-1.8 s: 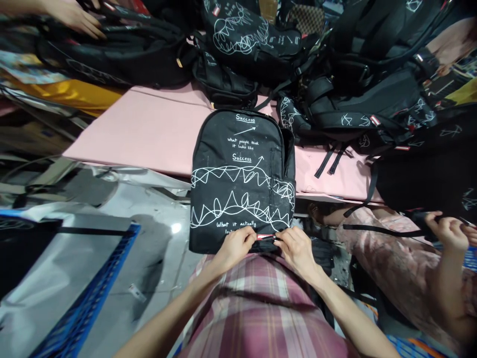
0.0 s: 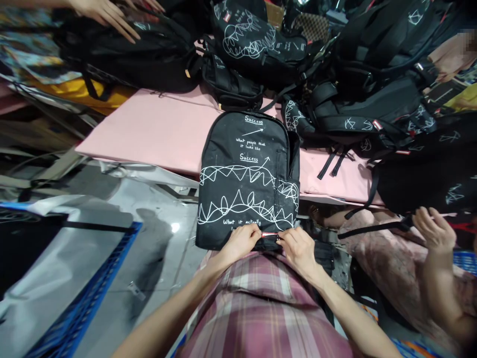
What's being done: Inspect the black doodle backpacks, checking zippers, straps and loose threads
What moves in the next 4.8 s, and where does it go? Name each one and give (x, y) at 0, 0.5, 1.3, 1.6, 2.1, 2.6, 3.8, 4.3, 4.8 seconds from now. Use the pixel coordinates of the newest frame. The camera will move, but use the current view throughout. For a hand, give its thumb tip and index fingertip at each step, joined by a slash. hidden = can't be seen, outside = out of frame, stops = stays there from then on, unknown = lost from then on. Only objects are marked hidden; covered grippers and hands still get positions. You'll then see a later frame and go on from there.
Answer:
black backpack with white Success doodles: (248, 183) (249, 183) (250, 185) (256, 184) (254, 189) (257, 179) (261, 176) (261, 176) (257, 188)
small black thread snips: (277, 236) (274, 235) (292, 226) (312, 209) (287, 167) (298, 142) (299, 137) (298, 138) (328, 164)
left hand: (257, 232)/(260, 240) (258, 231)/(259, 240) (269, 232)/(267, 242) (278, 227)/(273, 241) (261, 178)/(257, 184) (280, 148)/(276, 152) (280, 144)/(277, 150) (281, 144)/(277, 152) (268, 172)/(271, 175)
right hand: (280, 240)/(278, 237) (275, 238)/(275, 236) (293, 230)/(290, 229) (302, 212)/(301, 210) (282, 174)/(280, 173) (294, 157)/(293, 153) (291, 150)/(289, 153) (294, 151)/(292, 153) (286, 180)/(286, 169)

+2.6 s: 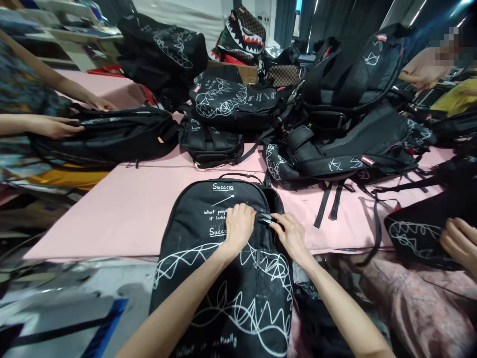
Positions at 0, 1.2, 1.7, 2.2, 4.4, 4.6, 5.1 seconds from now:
black backpack with white Success doodles: (224, 271) (227, 269) (226, 272) (226, 283) (236, 287) (243, 276) (240, 298)
small black thread snips: (267, 218) (265, 215) (264, 216) (311, 245) (311, 245) (311, 245) (324, 229)
left hand: (255, 213)/(252, 217) (253, 211)/(250, 219) (251, 215)/(249, 224) (242, 251)/(248, 251) (270, 289)/(278, 280) (288, 289)/(294, 269) unknown
right hand: (273, 224)/(272, 217) (267, 217)/(266, 218) (271, 217)/(269, 217) (267, 258)/(265, 241) (287, 261)/(279, 256) (318, 233)/(313, 227) (319, 226)/(315, 227)

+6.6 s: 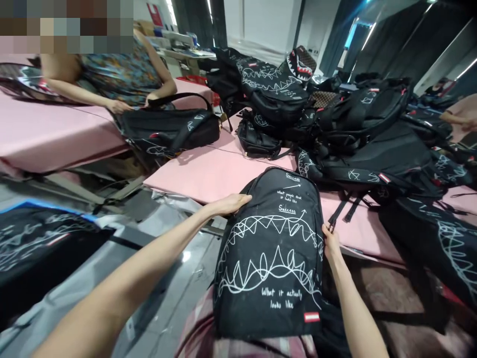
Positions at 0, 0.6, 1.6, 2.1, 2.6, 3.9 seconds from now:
small black thread snips: (330, 227) (339, 211) (321, 279) (288, 216) (300, 225) (336, 248)
left hand: (244, 192)/(243, 209) (247, 200)/(247, 188) (271, 224)/(272, 218) (278, 253)/(280, 244) (264, 228)/(268, 222) unknown
right hand: (321, 226)/(321, 226) (322, 211)/(321, 205) (311, 282)/(309, 289) (292, 219)/(283, 212) (303, 227)/(301, 226) (329, 247)/(329, 242)

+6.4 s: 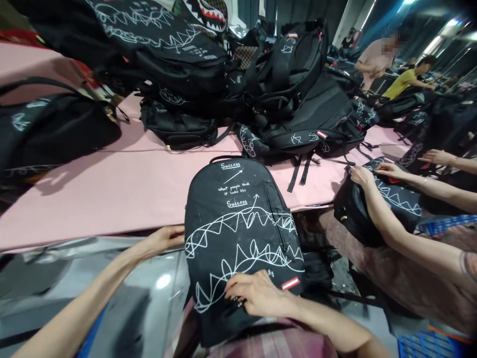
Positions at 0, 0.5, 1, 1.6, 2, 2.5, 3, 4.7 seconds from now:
black backpack with white Success doodles: (241, 247) (240, 238) (239, 241) (246, 256) (244, 262) (232, 274) (230, 261) (225, 246)
small black thread snips: (237, 300) (231, 321) (310, 260) (312, 216) (271, 243) (270, 282) hidden (282, 289)
left hand: (193, 235)/(193, 235) (191, 188)/(188, 188) unknown
right hand: (247, 296)/(223, 299) (242, 317)/(220, 322) (304, 258)/(301, 259) (297, 217)/(287, 219) (267, 252)/(266, 248) (264, 278)/(256, 291) (251, 297)/(248, 297) (280, 267)/(254, 260)

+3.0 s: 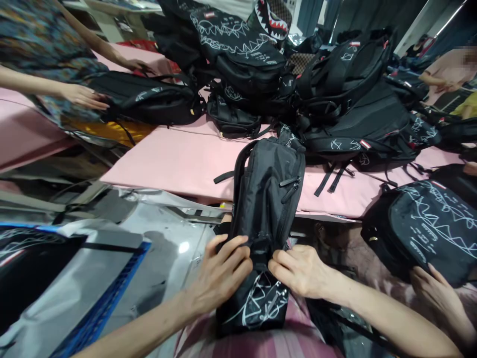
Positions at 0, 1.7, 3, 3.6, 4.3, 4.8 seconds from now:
black backpack with white Success doodles: (262, 234) (263, 219) (257, 232) (261, 230) (262, 229) (269, 233)
small black thread snips: hidden (306, 270) (280, 266) (276, 263) (272, 259) (308, 281)
left hand: (245, 260)/(249, 268) (209, 184)/(211, 181) (266, 213)/(280, 195) (263, 271)/(247, 270) (246, 231)/(238, 259) (264, 168)/(258, 170)
right hand: (276, 268)/(272, 269) (305, 252)/(286, 237) (280, 264)/(263, 253) (272, 299)/(261, 285) (280, 246)/(275, 248) (293, 273)/(289, 281)

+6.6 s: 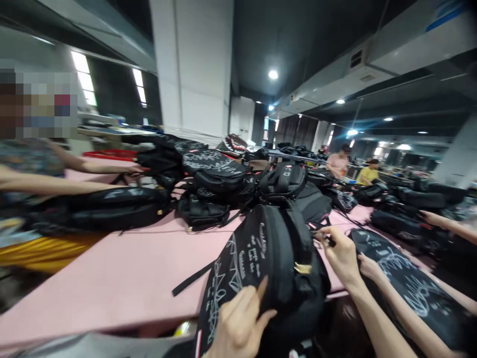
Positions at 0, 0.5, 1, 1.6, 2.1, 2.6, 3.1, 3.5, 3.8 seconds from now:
black backpack with white Success doodles: (265, 281) (274, 273) (251, 281) (220, 280) (241, 281) (239, 290) (245, 295) (248, 287) (255, 277)
small black thread snips: (326, 239) (316, 241) (295, 235) (260, 309) (293, 275) (297, 287) (300, 300) (298, 264) (298, 236)
left hand: (270, 315)/(272, 291) (255, 264)/(263, 247) (298, 279)/(279, 251) (258, 299)/(260, 261) (275, 308)/(269, 278) (240, 347)/(256, 335) (238, 312)/(246, 302) (230, 280)/(246, 278) (247, 238)/(248, 233)
right hand: (321, 236)/(318, 236) (309, 239)/(308, 243) (294, 236)/(293, 238) (240, 291)/(237, 299) (286, 264)/(275, 250) (270, 312)/(264, 298) (284, 297)/(273, 296) (278, 268)/(270, 265) (283, 245)/(287, 250)

